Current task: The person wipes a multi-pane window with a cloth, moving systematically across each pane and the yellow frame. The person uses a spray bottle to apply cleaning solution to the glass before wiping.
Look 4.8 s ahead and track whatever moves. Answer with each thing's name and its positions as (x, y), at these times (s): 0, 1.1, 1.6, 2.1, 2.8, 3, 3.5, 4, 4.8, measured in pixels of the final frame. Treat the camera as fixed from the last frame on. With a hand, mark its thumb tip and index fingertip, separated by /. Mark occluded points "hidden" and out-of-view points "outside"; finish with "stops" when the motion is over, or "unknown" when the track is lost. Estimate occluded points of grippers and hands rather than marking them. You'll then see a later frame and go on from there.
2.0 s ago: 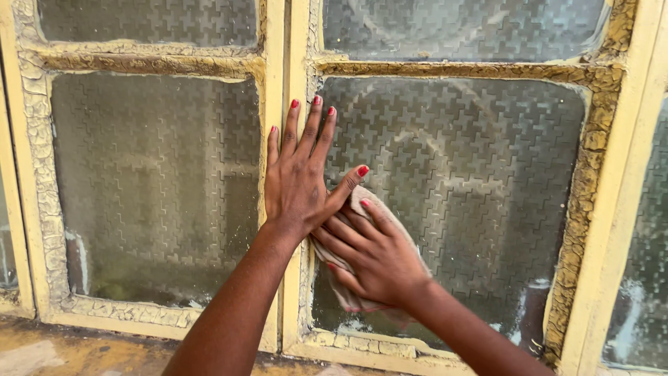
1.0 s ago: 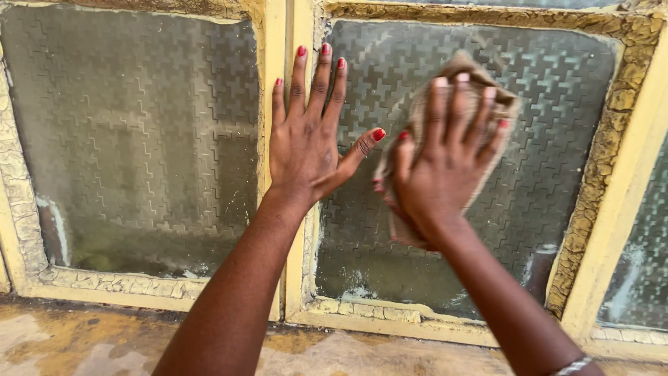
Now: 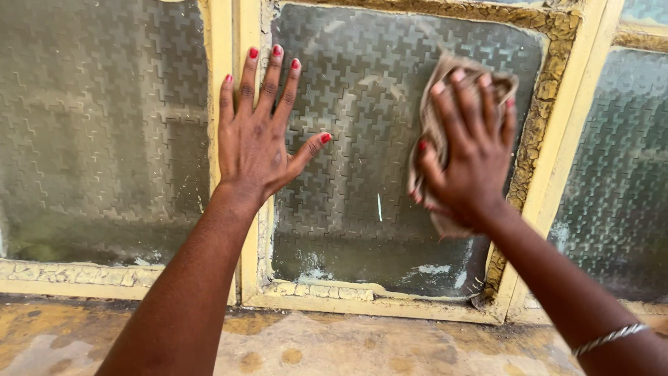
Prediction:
beige cleaning cloth: (461, 142) (425, 231) (323, 209) (341, 247) (442, 251) (390, 234) (334, 102) (502, 110) (334, 106)
left hand: (326, 133)/(295, 60) (315, 166)/(295, 107) (309, 164)/(294, 108) (307, 166)/(293, 110) (314, 172)/(294, 111) (314, 174)/(296, 111) (312, 170)/(280, 105) (315, 60)/outside (320, 66)/outside
right hand: (429, 142)/(445, 90) (393, 251)/(381, 205) (281, 207)/(306, 164) (306, 265)/(303, 216) (398, 259)/(420, 210) (349, 241)/(358, 194) (293, 102)/(296, 41) (465, 100)/(495, 45) (304, 111)/(300, 56)

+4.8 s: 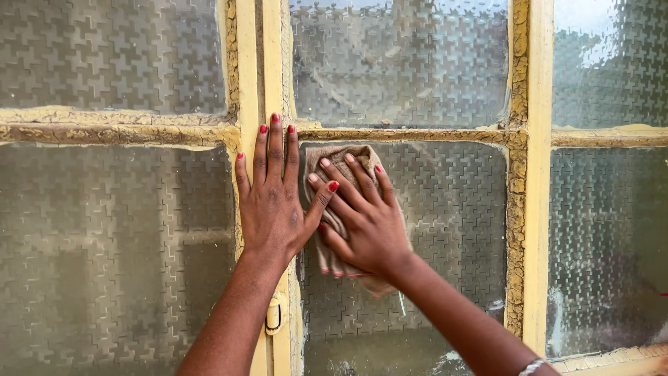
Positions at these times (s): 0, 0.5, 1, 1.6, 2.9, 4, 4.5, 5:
beige cleaning cloth: (350, 214) (498, 199) (416, 234) (567, 238) (578, 155) (579, 141) (637, 126) (653, 156)
left hand: (334, 182)/(289, 125) (337, 188)/(289, 129) (339, 192)/(288, 129) (453, 177)/(407, 126) (537, 138)/(506, 93) (531, 137)/(505, 94) stops
right hand: (322, 221)/(315, 175) (472, 193)/(483, 153) (383, 252)/(382, 209) (533, 230)/(552, 192) (564, 136)/(572, 102) (559, 115)/(563, 77) (632, 97)/(644, 68) (662, 130)/outside

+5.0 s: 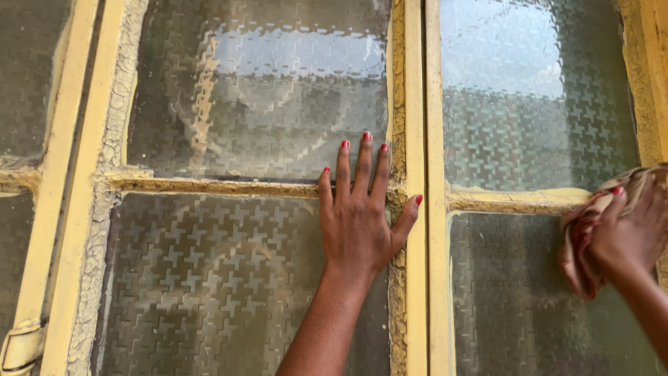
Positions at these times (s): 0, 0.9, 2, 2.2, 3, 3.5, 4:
beige cleaning cloth: (612, 225) (506, 288) (482, 283) (483, 298) (540, 363) (610, 323) outside
left hand: (416, 196)/(383, 147) (407, 263)/(377, 211) (408, 267)/(380, 215) (405, 269)/(379, 216) (404, 348)/(374, 287) stops
right hand: (614, 194)/(649, 183) (481, 272)/(488, 226) (454, 258)/(455, 217) (453, 281)/(455, 237) (517, 362)/(511, 318) (597, 286)/(635, 263) (451, 367)/(458, 313)

